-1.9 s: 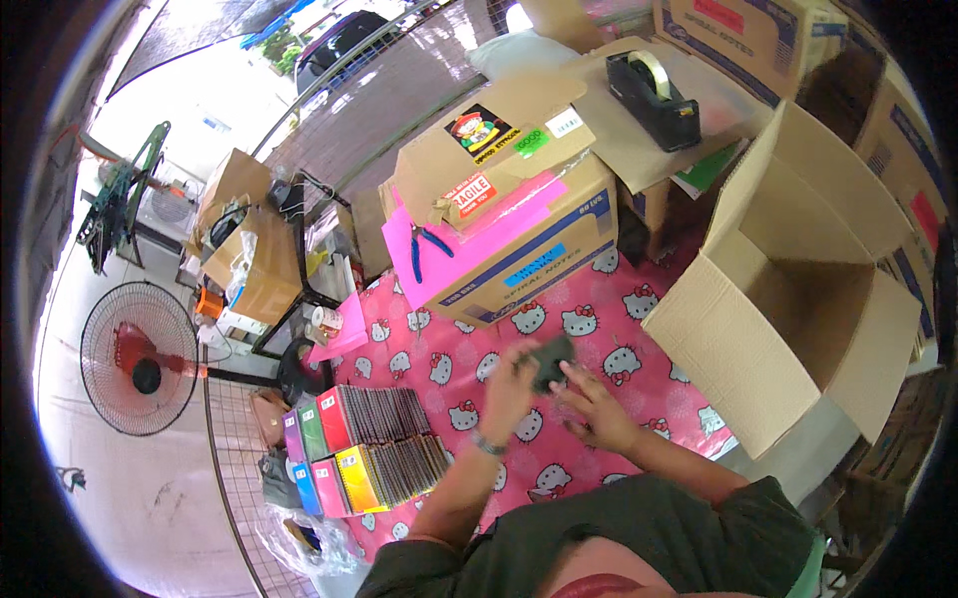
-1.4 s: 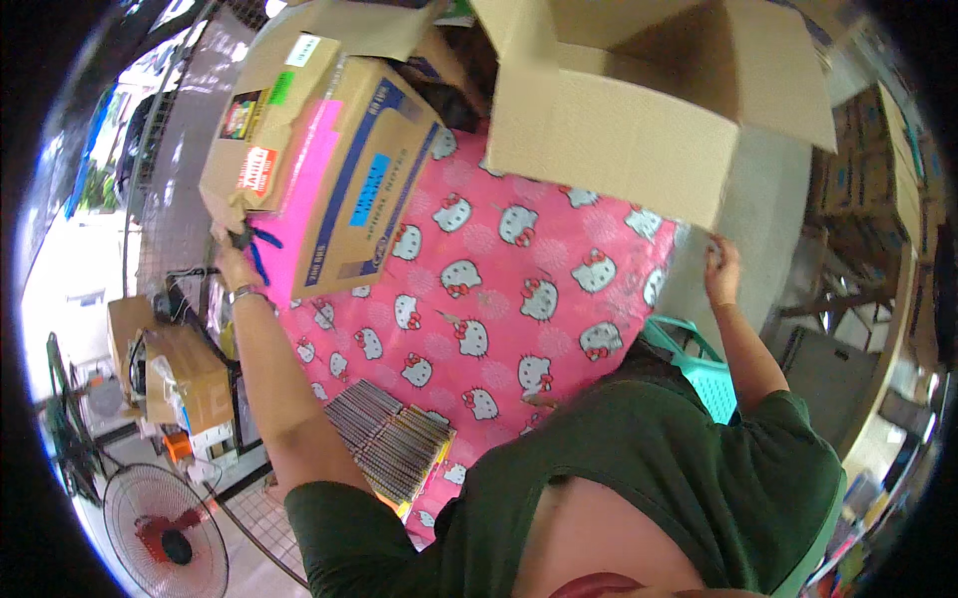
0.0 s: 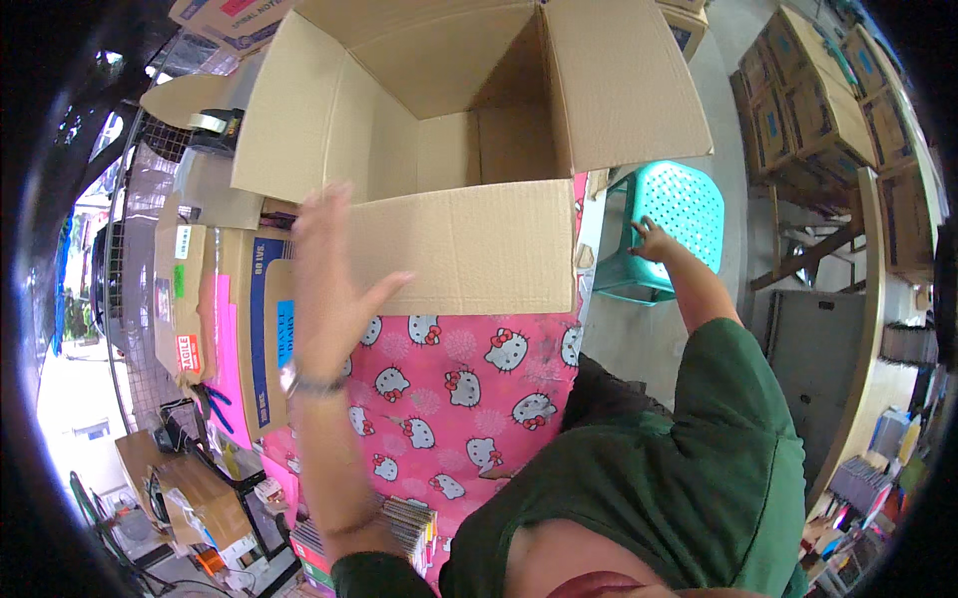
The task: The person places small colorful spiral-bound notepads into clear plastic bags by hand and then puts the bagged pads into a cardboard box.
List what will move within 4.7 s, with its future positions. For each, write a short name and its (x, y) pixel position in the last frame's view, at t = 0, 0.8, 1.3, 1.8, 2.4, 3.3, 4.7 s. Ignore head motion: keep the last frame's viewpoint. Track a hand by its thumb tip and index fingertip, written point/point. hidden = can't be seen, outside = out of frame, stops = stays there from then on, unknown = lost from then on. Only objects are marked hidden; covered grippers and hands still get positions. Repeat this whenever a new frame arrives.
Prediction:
open empty cardboard box: (457, 142) (778, 205) (735, 214) (714, 220) stops
teal plastic stool: (669, 224) (642, 299) stops
black tape dispenser: (217, 132) (217, 132) (217, 132) (217, 132) (226, 126) (487, 174) (494, 221)
stack of clear plastic sheets: (279, 70) (279, 70) (279, 70) (279, 70) (287, 66) (235, 65) (484, 344)
left hand: (405, 269)/(346, 188) (733, 306)/(739, 296) (649, 231)/(650, 194) (460, 291)/(420, 264) (261, 99)/(223, 157) (492, 179)/(467, 188) (263, 577)/(272, 585)
right hand: (627, 251)/(634, 222) (915, 280)/(889, 239) (687, 320)/(695, 272) (657, 226)/(656, 197) (308, 36)/(319, 26) outside (544, 327)/(540, 318)

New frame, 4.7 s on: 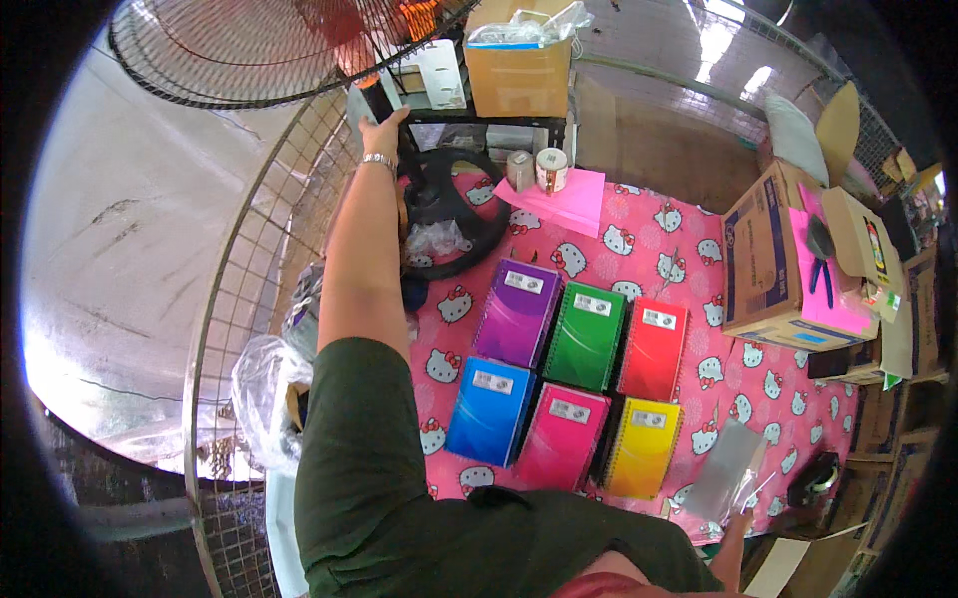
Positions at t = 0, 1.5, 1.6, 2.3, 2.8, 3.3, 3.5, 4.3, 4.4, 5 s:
red and black electric stand fan: (292, 22) (297, 19) outside outside stops
stack of clear plastic sheets: (728, 471) (744, 501) (736, 491) (726, 464) (717, 446) (713, 438) (717, 440) (714, 425) (714, 425) (735, 440)
left hand: (404, 108)/(371, 115) (420, 121)/(417, 122) (418, 120)/(415, 122) (638, 436)/(638, 399) (702, 481)/(716, 465) (700, 474)/(704, 465) (711, 457)/(712, 452) (709, 459)/(720, 436) (708, 462)/(719, 437) (655, 387)/(656, 367)
right hand: (736, 511)/(739, 507) (757, 523)/(768, 519) (758, 518)/(768, 511) (764, 473)/(769, 467) (754, 444)/(761, 432) (737, 481)/(731, 481) (728, 475)/(729, 478) (717, 492)/(716, 492) (723, 491)/(729, 485) (739, 405)/(740, 387)

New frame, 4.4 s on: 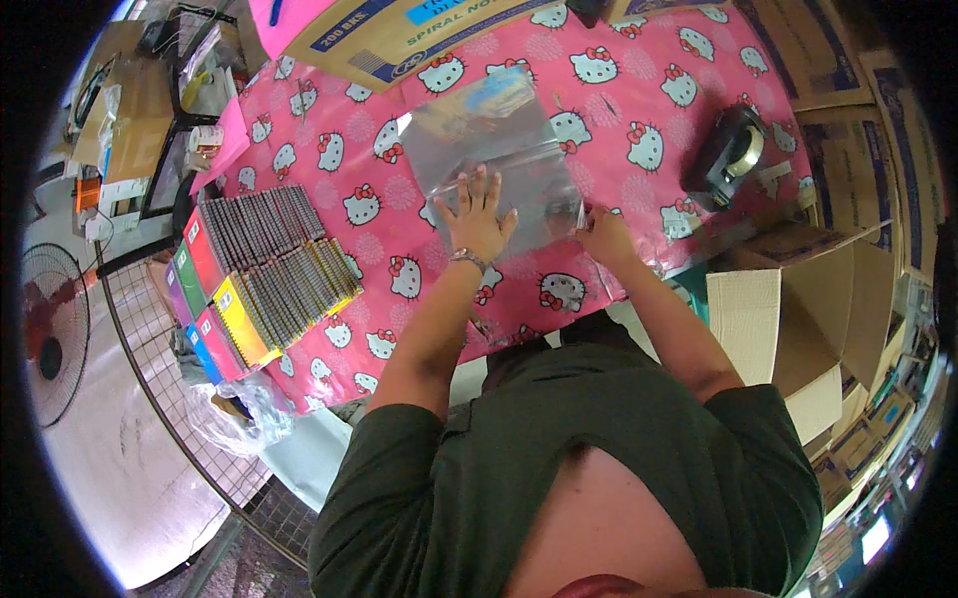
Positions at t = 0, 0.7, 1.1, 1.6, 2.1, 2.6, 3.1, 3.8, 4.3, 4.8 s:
purple spiral notepad: (178, 296) (178, 296) (201, 262) (191, 358) (303, 373) hidden hidden hidden hidden (485, 206)
green spiral notepad: (190, 280) (190, 280) (195, 266) (138, 319) (257, 387) (279, 379) (271, 401) (277, 393) (337, 330) (480, 218)
red spiral notepad: (204, 253) (204, 253) (204, 253) (204, 253) (210, 222) (295, 395) (273, 416) (279, 396) (350, 330) (486, 222)
yellow spiral notepad: (241, 320) (241, 320) (241, 320) (241, 320) (241, 320) (253, 297) (315, 418) (352, 429) (369, 347) (486, 229)
pink spiral notepad: (220, 345) (220, 345) (220, 345) (220, 345) (220, 345) (220, 345) (227, 325) (315, 422) (366, 357) (487, 236)
blue spiral notepad: (204, 354) (204, 354) (204, 354) (204, 354) (204, 354) (204, 354) (204, 354) (200, 345) (354, 393) (484, 242)
left hand: (512, 211)/(498, 175) (182, 301)/(172, 293) (196, 282)/(193, 282) (182, 375)/(180, 361) (266, 402)/(261, 382) (285, 413)/(283, 392) (287, 432)/(282, 410) (293, 442)/(290, 413) (332, 394)/(352, 355) (489, 258)/(458, 208)
right hand: (577, 231)/(588, 216) (430, 142)/(423, 120) (202, 235)/(202, 211) (141, 302)/(135, 282) (209, 221)/(218, 184) (242, 291)/(239, 249) (221, 317)/(210, 278) (237, 374)/(221, 362) (313, 329)/(308, 296) (507, 252)/(499, 193)

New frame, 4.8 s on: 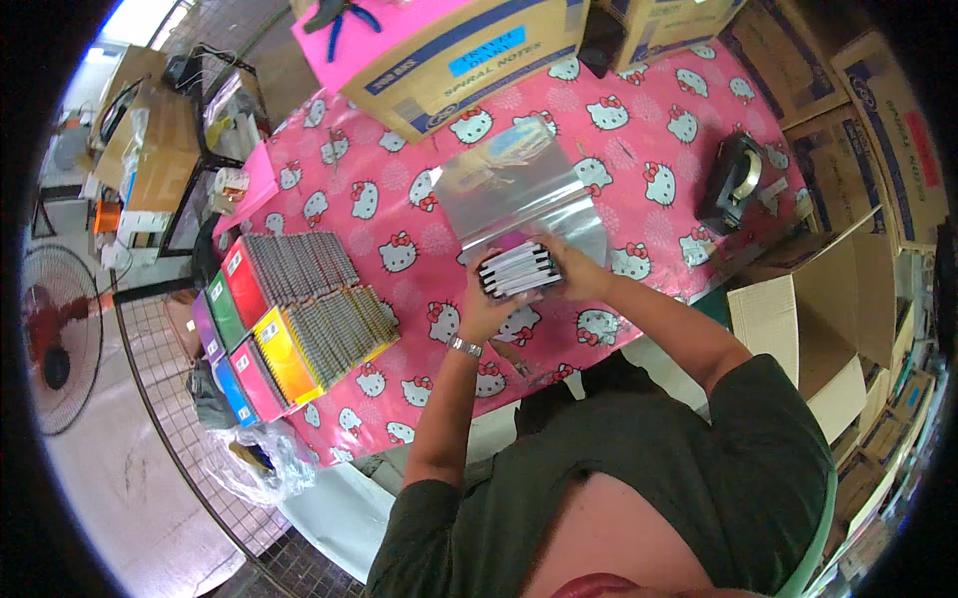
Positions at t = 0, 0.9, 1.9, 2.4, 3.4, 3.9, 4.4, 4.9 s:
clear plastic wrapper: hidden hidden (531, 247) (532, 249) (518, 226) (516, 221) (517, 218) (515, 202)
blue spiral notepad: (522, 283) (509, 280) (518, 215) stops
left hand: (527, 298)/(495, 253) (521, 296)/(497, 256) (524, 290)/(524, 282) (525, 288)/(521, 282) (482, 256)/(483, 254) (458, 247)/(461, 245) (556, 265)/(536, 230) (556, 262)/(535, 225)
right hand: (542, 293)/(531, 236) (522, 298)/(515, 246) (555, 208)/(568, 199) (562, 265)/(566, 261) (561, 227)/(562, 223) (560, 210)/(560, 208) (521, 194)/(515, 180) (502, 161)/(501, 156)

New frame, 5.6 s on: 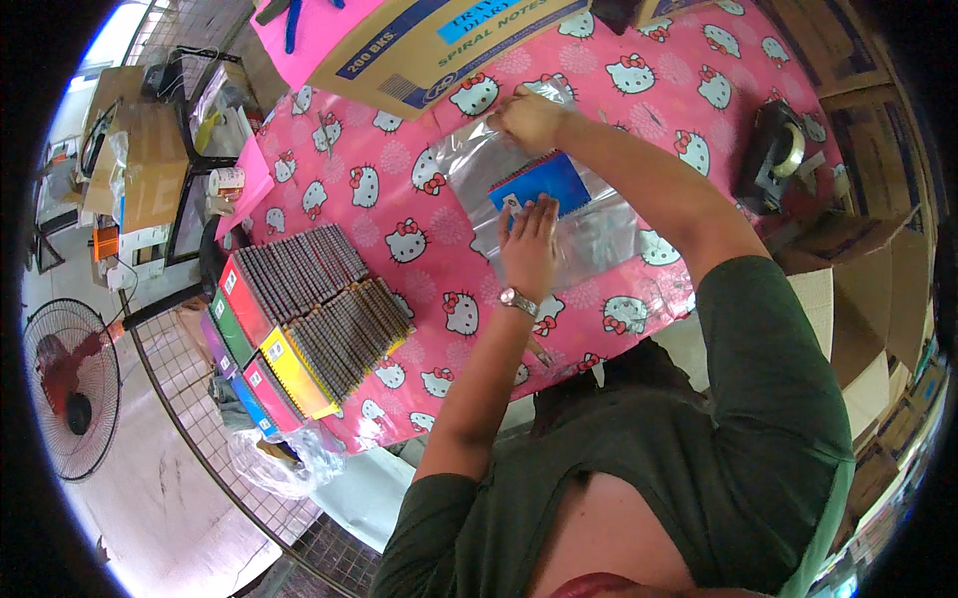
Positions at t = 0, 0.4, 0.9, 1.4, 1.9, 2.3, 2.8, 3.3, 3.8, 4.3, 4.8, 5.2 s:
clear plastic wrapper: (533, 176) (534, 186) (535, 184) (539, 185) (533, 184) (533, 190) (531, 194) (526, 210) (518, 213) (523, 224) (505, 218) (511, 206)
blue spiral notepad: (540, 188) (535, 184) (535, 179) (537, 181) (530, 184) (531, 190) (529, 194) (519, 208) (519, 214) (522, 228) (504, 222) (510, 205)
left hand: (551, 229)/(553, 203) (524, 197)/(517, 167) (535, 208)/(526, 182) (523, 210)/(522, 197) (543, 225)/(529, 190) (541, 229)/(534, 201) (549, 231)/(543, 202) (518, 248)/(500, 222) (494, 220)/(489, 192) (509, 245)/(509, 219) (500, 232)/(492, 223) (504, 218)/(488, 201)
right hand: (518, 130)/(495, 125) (547, 203)/(539, 193) (548, 227)/(539, 202) (546, 255)/(543, 218) (771, 194)/(765, 192) (619, 182)/(614, 181) (556, 197)/(563, 179) (522, 166)/(533, 167) (538, 203)/(517, 184) (549, 224)/(528, 210) (522, 217)/(526, 204) (771, 193)/(771, 194)

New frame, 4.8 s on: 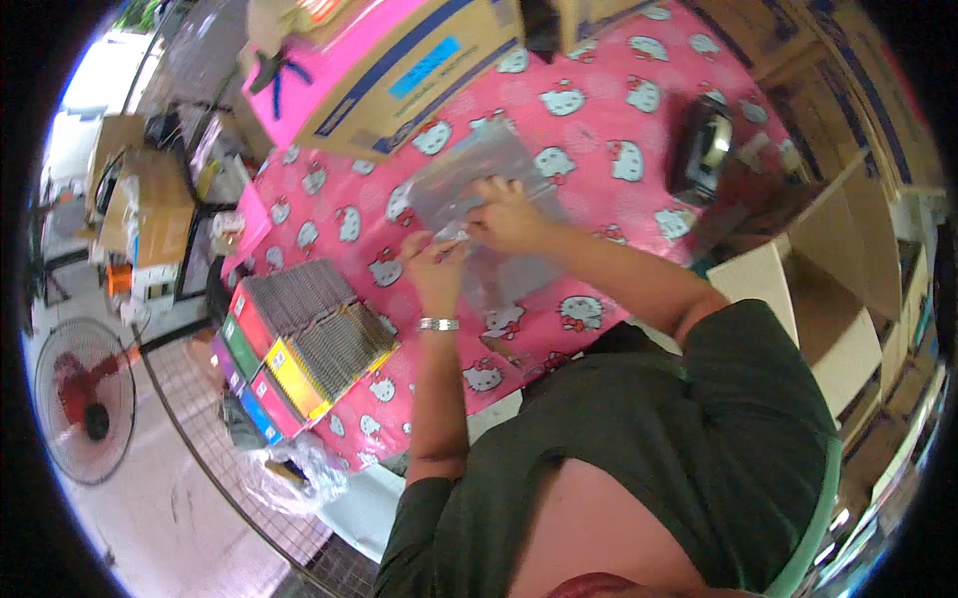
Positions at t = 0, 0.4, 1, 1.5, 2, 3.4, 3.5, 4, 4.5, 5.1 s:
clear plastic wrapper: (461, 239) (467, 229) (470, 234) (475, 232) (504, 287) (509, 306) (506, 302) (503, 282) (508, 284) (518, 277)
blue spiral notepad: (461, 242) (467, 229) (470, 234) (475, 232) (504, 287) (507, 312) (505, 308) (503, 282) (508, 284) (518, 277)
left hand: (460, 251)/(452, 245) (462, 239)/(448, 226) (458, 239)/(450, 223) (456, 240)/(436, 222) (500, 315)/(483, 280) (498, 315)/(499, 295) (499, 312)/(498, 297) (493, 300)/(481, 286) (497, 288)/(494, 273) (502, 295)/(497, 269)
right hand: (473, 236)/(477, 225) (710, 181)/(711, 182) (501, 193)/(501, 187) (467, 218)/(450, 193) (545, 297)/(511, 244) (534, 311)/(520, 291) (521, 307)/(519, 290) (649, 185)/(654, 174) (683, 211)/(681, 211) (528, 266)/(527, 242)

